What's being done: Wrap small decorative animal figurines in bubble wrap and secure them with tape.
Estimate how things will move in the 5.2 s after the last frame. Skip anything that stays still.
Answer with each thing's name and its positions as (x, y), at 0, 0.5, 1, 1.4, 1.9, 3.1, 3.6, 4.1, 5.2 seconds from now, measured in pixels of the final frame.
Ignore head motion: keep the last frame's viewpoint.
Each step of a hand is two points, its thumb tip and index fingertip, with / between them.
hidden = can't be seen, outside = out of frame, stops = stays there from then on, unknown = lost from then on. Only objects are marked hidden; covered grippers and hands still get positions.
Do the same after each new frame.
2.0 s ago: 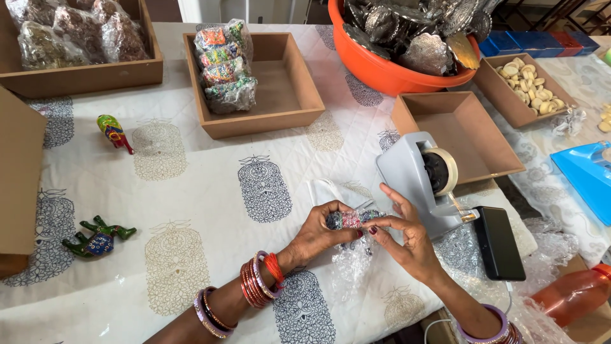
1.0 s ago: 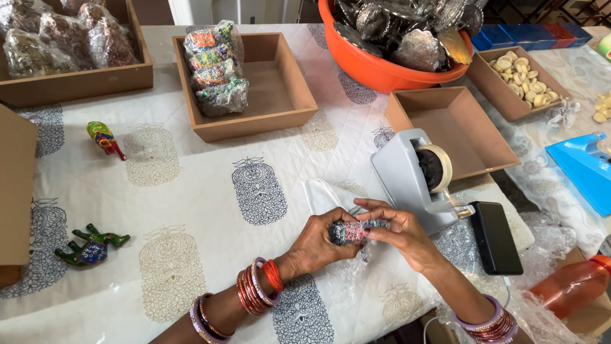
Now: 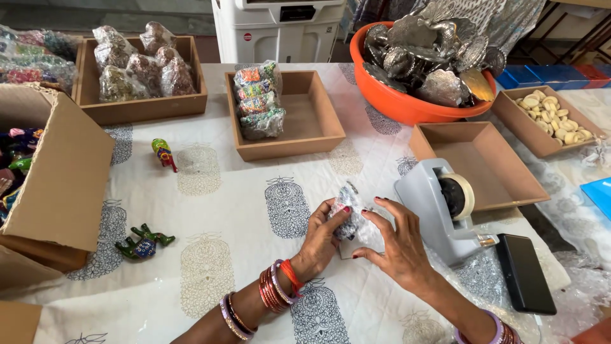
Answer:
small painted figurine in bubble wrap: (348, 216) (353, 217) (357, 220) (351, 221) (360, 222) (369, 232) (368, 234) (370, 240) (366, 249)
left hand: (349, 211)/(348, 201) (342, 217)/(348, 202) (351, 220)/(359, 208) (354, 220)/(347, 206) (349, 217)/(359, 205) (380, 252)/(374, 208) (376, 247)/(367, 203) (379, 259)/(378, 213) (341, 213)/(340, 212)
right hand: (354, 254)/(367, 212) (399, 245)/(378, 212) (396, 238)/(369, 235) (372, 248)/(351, 242) (366, 235)/(365, 225) (378, 234)/(386, 231) (378, 239)/(383, 235) (378, 235)/(381, 224) (375, 249)/(378, 234)

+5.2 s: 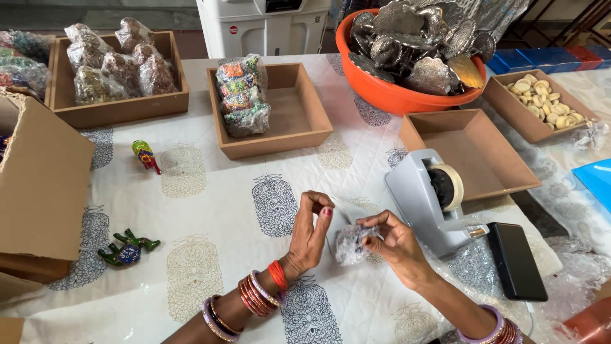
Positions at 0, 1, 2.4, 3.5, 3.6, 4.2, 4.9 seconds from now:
small painted figurine in bubble wrap: (355, 244) (346, 213) (338, 209) (341, 215) (341, 215) (343, 215) (343, 220)
left hand: (328, 209)/(327, 207) (355, 228)/(344, 193) (340, 223)/(336, 189) (343, 225)/(342, 207) (343, 226)/(343, 206) (346, 228)/(341, 196) (344, 234)/(341, 206)
right hand: (365, 243)/(367, 228) (356, 194)/(354, 200) (344, 209)/(346, 195) (348, 205)/(347, 201) (348, 205)/(348, 200) (347, 206)/(352, 203) (348, 217)/(346, 203)

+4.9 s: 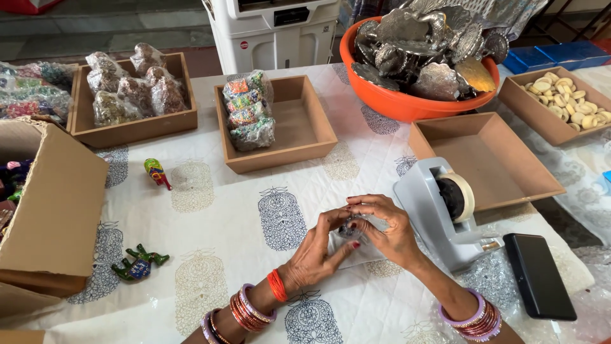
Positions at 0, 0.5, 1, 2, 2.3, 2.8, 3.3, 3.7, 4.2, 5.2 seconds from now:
left hand: (349, 241)/(345, 213) (331, 218)/(329, 198) (332, 219)/(333, 201) (339, 233)/(354, 224) (341, 237)/(355, 228) (337, 232)/(348, 212) (338, 222)/(340, 206) (334, 219)/(337, 202) (332, 218)/(338, 201) (334, 222)/(345, 209)
right hand: (353, 224)/(350, 211) (348, 233)/(357, 189) (366, 207)/(360, 201) (366, 217)/(359, 216) (363, 219)/(358, 215) (359, 218)/(364, 211) (354, 220)/(353, 211) (352, 216)/(350, 212) (353, 218)/(351, 205) (357, 219)/(351, 213)

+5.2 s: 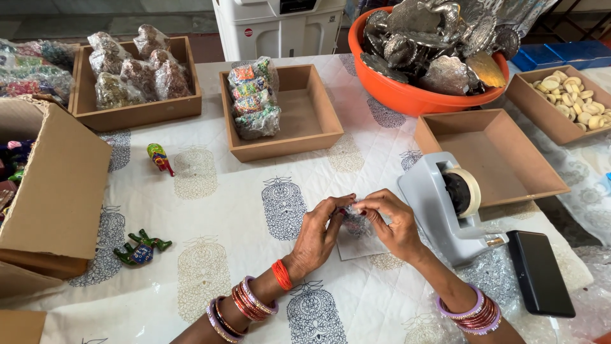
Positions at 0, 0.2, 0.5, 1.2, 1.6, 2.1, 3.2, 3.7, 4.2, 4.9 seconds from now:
small painted figurine in bubble wrap: (354, 220) (354, 219) (353, 217) (357, 221) (360, 221) (358, 229) (371, 242) (375, 241) (372, 238) (378, 243)
left hand: (339, 214)/(351, 201) (340, 214)/(351, 201) (339, 212)/(349, 201) (342, 219)/(357, 200) (349, 225)/(356, 204) (364, 232)/(363, 224) (375, 255)/(375, 245) (375, 251)/(374, 242) (373, 249)/(373, 240) (382, 255)/(381, 237)
right hand: (362, 212)/(357, 205) (363, 208)/(364, 200) (361, 209)/(359, 199) (363, 209)/(365, 202) (368, 212)/(363, 206) (373, 224)/(370, 219) (517, 187)/(496, 185) (502, 229)/(494, 220) (493, 230)/(484, 225) (521, 255)/(508, 262)

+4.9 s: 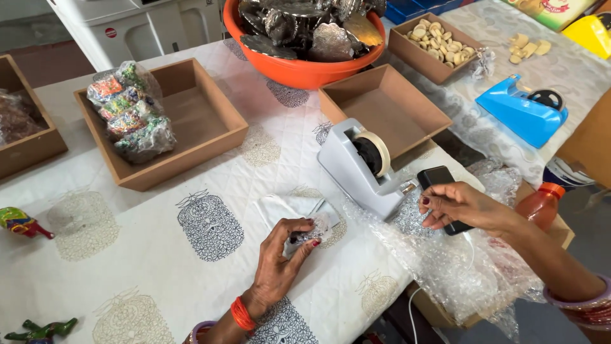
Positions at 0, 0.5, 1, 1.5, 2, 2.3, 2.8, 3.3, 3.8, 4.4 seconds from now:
small painted figurine in bubble wrap: (307, 233) (305, 234) (305, 232) (297, 235) (297, 234) (295, 237) (292, 231) stops
left hand: (314, 243)/(309, 227) (312, 242)/(305, 226) (311, 242)/(303, 226) (309, 237)/(303, 227) (306, 235)/(301, 227) (307, 236)/(304, 230) (300, 230)/(300, 227) (289, 233)/(300, 219) (303, 244)/(303, 218) (305, 240)/(302, 219)
right hand: (428, 200)/(421, 208) (410, 207)/(405, 213) (400, 221)/(394, 224) (398, 223)/(392, 223) (319, 257)/(313, 250) (318, 251)/(312, 244) (307, 251)/(300, 244) (307, 236)/(300, 230) stops

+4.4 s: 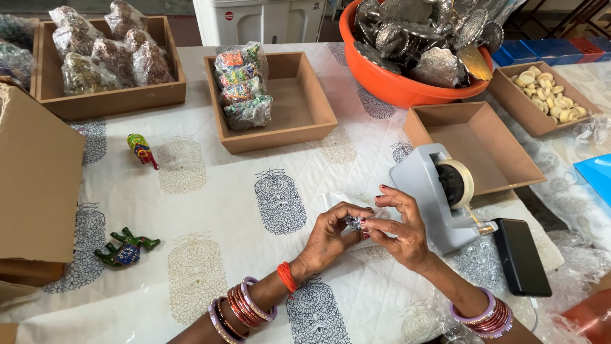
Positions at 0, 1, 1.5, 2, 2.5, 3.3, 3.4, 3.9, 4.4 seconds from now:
small painted figurine in bubble wrap: (357, 224) (371, 237) (380, 241) (383, 239) (382, 235) (350, 206) (348, 205) (346, 218) (347, 215)
left hand: (366, 236)/(370, 216) (379, 250)/(385, 232) (382, 255)/(378, 214) (380, 256)/(379, 221) (377, 250)/(368, 216) (345, 205)/(338, 197) (352, 210)/(334, 198) (329, 213)/(329, 187) (338, 218)/(337, 188)
right hand: (367, 234)/(365, 223) (378, 242)/(369, 219) (387, 242)/(377, 204) (396, 228)/(392, 210) (385, 255)/(384, 231) (372, 221)/(366, 203) (372, 220)/(366, 203) (374, 209)/(367, 199) (366, 214)/(364, 198)

